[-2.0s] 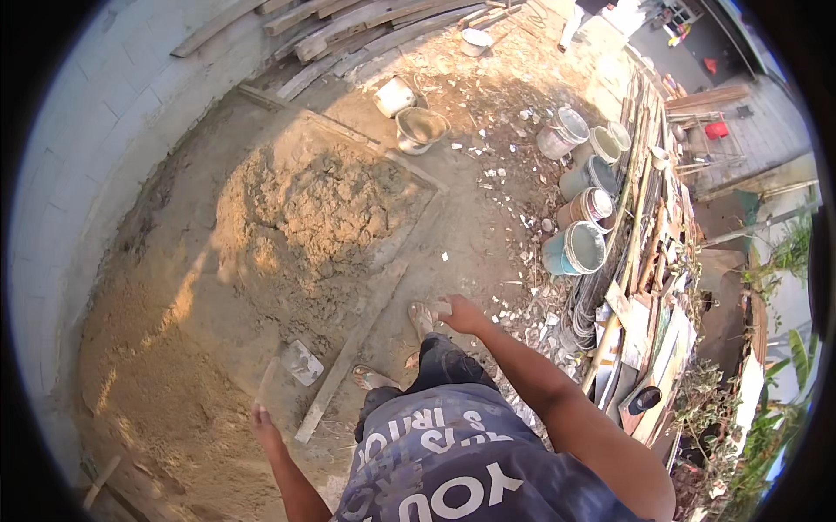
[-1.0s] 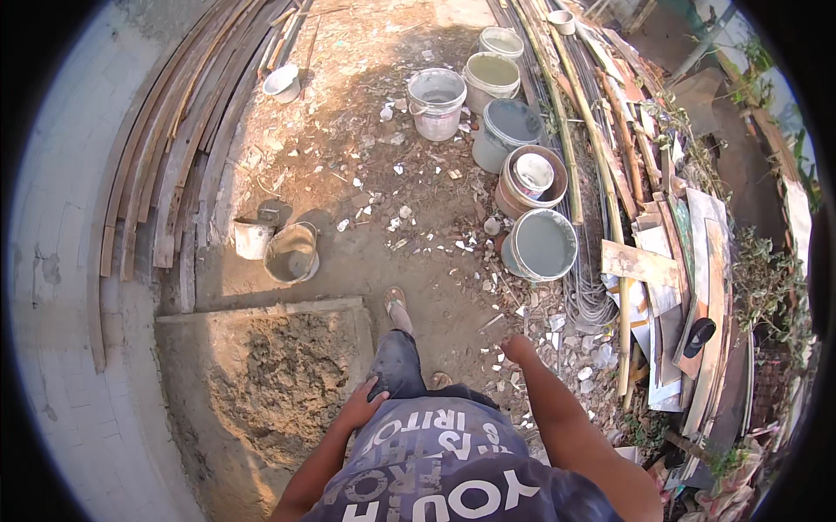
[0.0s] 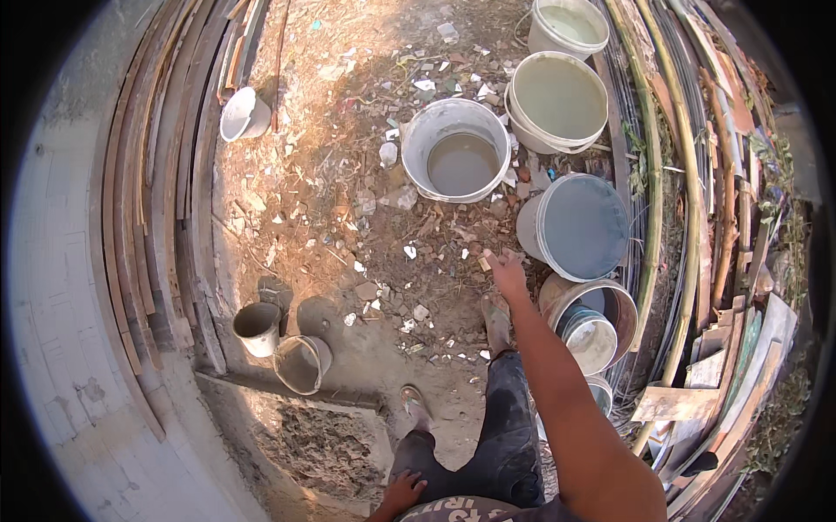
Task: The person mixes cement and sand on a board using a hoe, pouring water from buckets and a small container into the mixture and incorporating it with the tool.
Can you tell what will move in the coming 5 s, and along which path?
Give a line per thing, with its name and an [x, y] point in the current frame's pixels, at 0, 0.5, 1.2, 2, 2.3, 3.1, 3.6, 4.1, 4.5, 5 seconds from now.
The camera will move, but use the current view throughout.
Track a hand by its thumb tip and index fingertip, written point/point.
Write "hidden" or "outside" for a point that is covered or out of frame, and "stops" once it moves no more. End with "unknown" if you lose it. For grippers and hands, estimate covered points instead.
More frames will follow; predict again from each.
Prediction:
large white bucket with pink label: [456, 151] [467, 163] [336, 439] [282, 453] [284, 457] [205, 445] [167, 455] [278, 466] [343, 467] [474, 424]
left hand: [425, 484]/[419, 475] [477, 461]/[472, 457] [369, 445]/[386, 440] [310, 455]/[318, 447] [308, 466]/[315, 457] [251, 440]/[248, 435] [235, 447]/[231, 439] [313, 485]/[316, 480] [349, 493]/[358, 484] [364, 484]/[366, 472]
right hand: [486, 255]/[509, 250] [493, 190]/[488, 193] [319, 460]/[324, 436] [254, 473]/[259, 462] [258, 466]/[264, 453] [220, 486]/[213, 479] [212, 500]/[205, 494] [279, 458]/[278, 438] [375, 467]/[397, 449] [486, 453]/[505, 441]

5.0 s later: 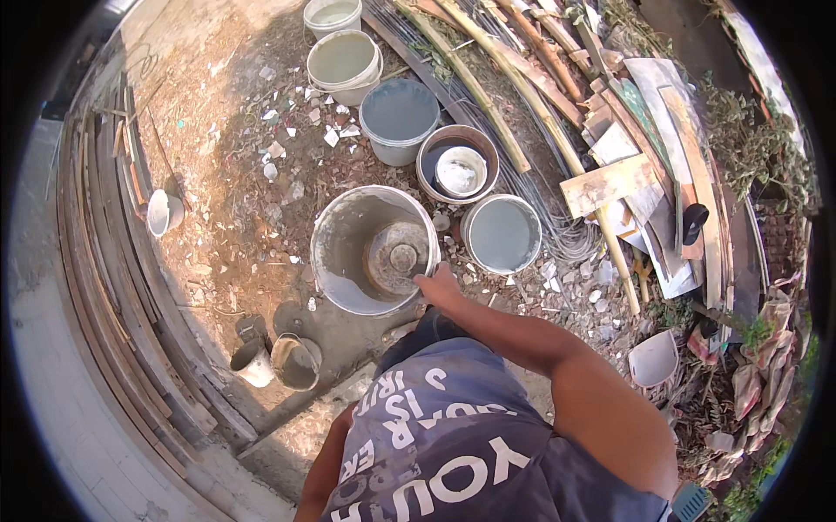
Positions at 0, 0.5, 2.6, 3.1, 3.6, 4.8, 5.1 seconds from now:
large white bucket with pink label: [376, 251] [400, 202] [291, 8] stops
left hand: [371, 405]/[371, 400] [346, 337]/[341, 334] [239, 95]/[247, 105] [274, 150]/[284, 158] [345, 268]/[353, 265] [525, 399]/[525, 395] [536, 490]/[535, 484]
right hand: [415, 281]/[431, 271] [441, 240]/[441, 232] [275, 52]/[276, 52] [262, 113]/[269, 113] [219, 232]/[221, 230] [383, 418]/[375, 410] [405, 445]/[401, 439]

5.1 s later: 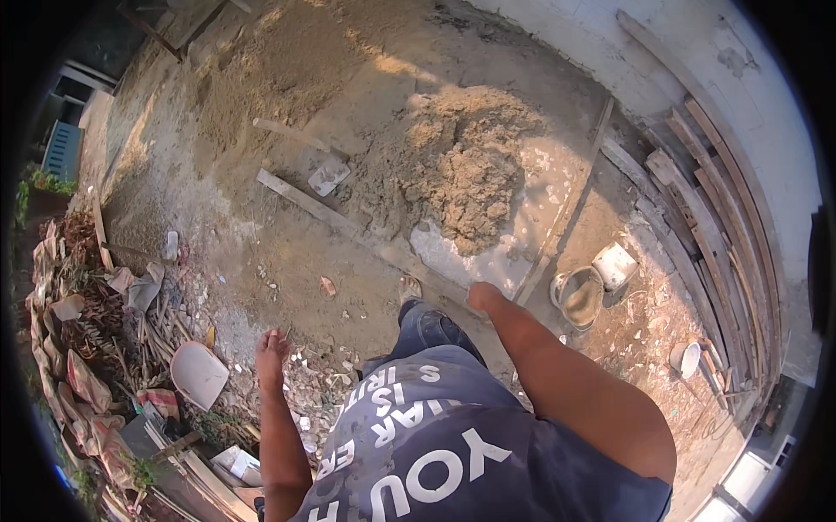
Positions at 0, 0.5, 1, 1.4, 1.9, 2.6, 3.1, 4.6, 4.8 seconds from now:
wooden-handled hoe: [303, 140] [303, 140] [296, 157] [306, 166] [401, 208] [457, 223] [496, 283] [509, 283] [527, 273]
left hand: [265, 336]/[269, 334] [256, 138]/[250, 125] [272, 160]/[268, 164] [281, 194]/[276, 196] [353, 314]/[345, 307] [469, 335]/[464, 338] [525, 365]/[521, 369] [522, 366]/[517, 369] [509, 365]/[504, 364]
right hand: [457, 301]/[461, 300] [390, 292]/[394, 293] [383, 342]/[389, 346] [357, 264]/[365, 266] [401, 209]/[409, 219] [457, 237]/[466, 237] [496, 288]/[499, 286] [501, 282]/[504, 288] [512, 278]/[515, 281]

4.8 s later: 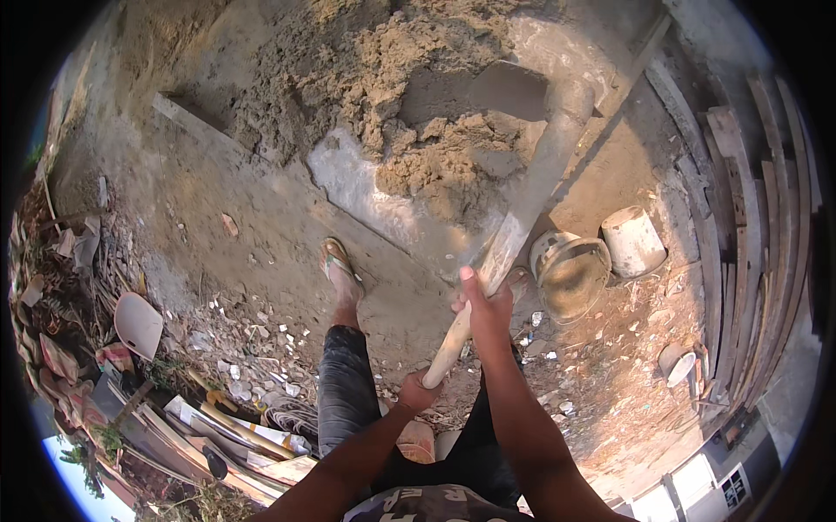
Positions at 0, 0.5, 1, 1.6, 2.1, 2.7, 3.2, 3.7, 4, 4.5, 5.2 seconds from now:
wooden-handled hoe: [509, 239] [465, 255] [495, 178] [451, 108] [524, 182] [493, 188] [516, 185] [465, 256] [481, 204] [484, 182] [543, 250]
left hand: [447, 382]/[442, 375] [450, 398]/[442, 397] [496, 323]/[492, 324] [495, 277]/[491, 279] [548, 353]/[543, 355] [447, 334]/[438, 326] [427, 286]/[417, 274] [372, 375]/[361, 365] [444, 346]/[434, 344] [475, 328]/[468, 328] [523, 373]/[509, 375]
right hand: [463, 269]/[473, 271] [450, 265]/[455, 265] [482, 169]/[485, 178] [453, 109]/[471, 105] [511, 189]/[521, 187] [477, 179]/[481, 187] [519, 149]/[518, 157] [444, 242]/[454, 245] [469, 197]/[479, 201] [471, 173]/[481, 176] [537, 210]/[555, 212]

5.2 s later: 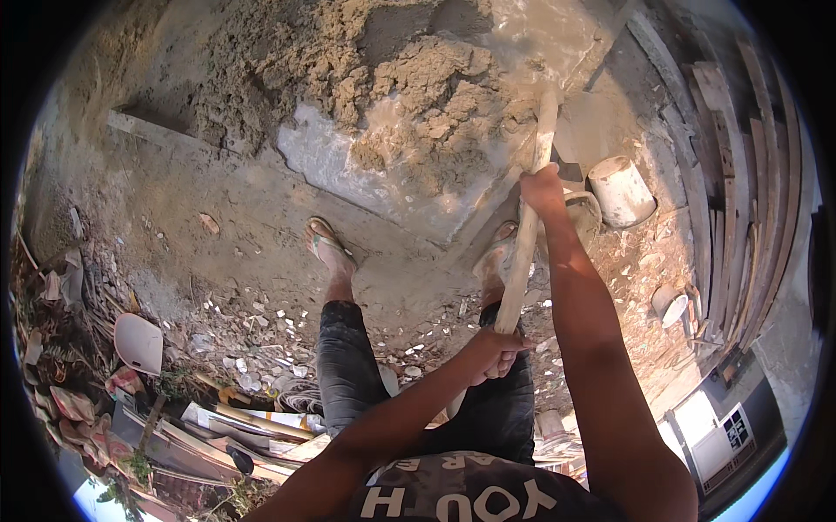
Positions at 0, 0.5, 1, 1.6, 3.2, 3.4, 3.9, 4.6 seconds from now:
wooden-handled hoe: [532, 215] [446, 233] [473, 169] [492, 186] [455, 53] [443, 142] [485, 48] [448, 107]
left hand: [525, 341]/[511, 344] [386, 402]/[382, 383] [450, 321]/[442, 310] [478, 350]/[471, 344] [448, 224]/[439, 223] [458, 299]/[447, 296] [475, 207]/[463, 204] [377, 210]/[370, 200]
right hand: [521, 173]/[538, 172] [427, 228]/[432, 229] [453, 168]/[463, 166] [475, 188]/[486, 180] [438, 49]/[459, 50] [427, 132]/[446, 130] [460, 27]/[474, 31] [468, 72]/[466, 80]

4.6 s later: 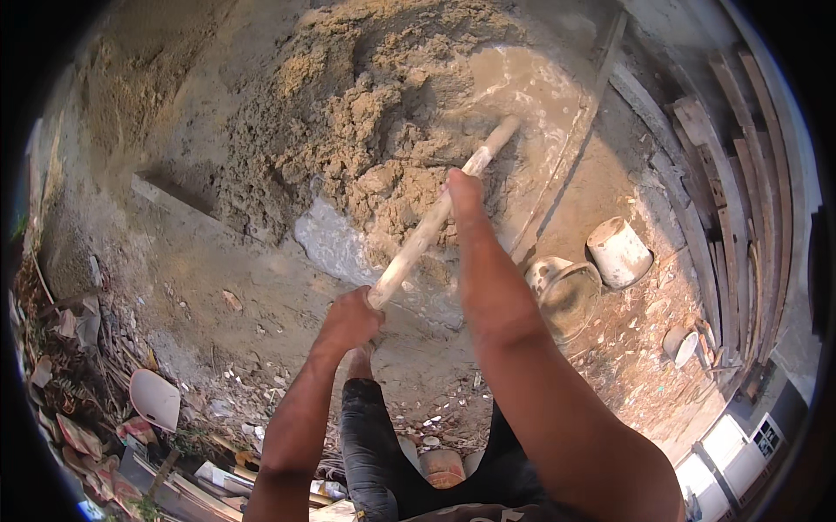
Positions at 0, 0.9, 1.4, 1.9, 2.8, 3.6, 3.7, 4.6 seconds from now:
wooden-handled hoe: [441, 209] [447, 198] [435, 250] [458, 184] [391, 279] [419, 267] [417, 255] [432, 218]
left hand: [386, 311]/[379, 301] [448, 337]/[440, 332] [500, 384]/[493, 388] [467, 327]/[457, 329] [315, 397]/[305, 387] [417, 412]/[404, 408] [401, 409]/[383, 401] [432, 393]/[409, 373]
right hand: [458, 169]/[457, 176] [432, 184]/[446, 182] [426, 242]/[444, 232] [443, 163]/[462, 158] [393, 247]/[393, 254] [437, 283]/[446, 275] [481, 290]/[489, 272] [631, 247]/[647, 262]

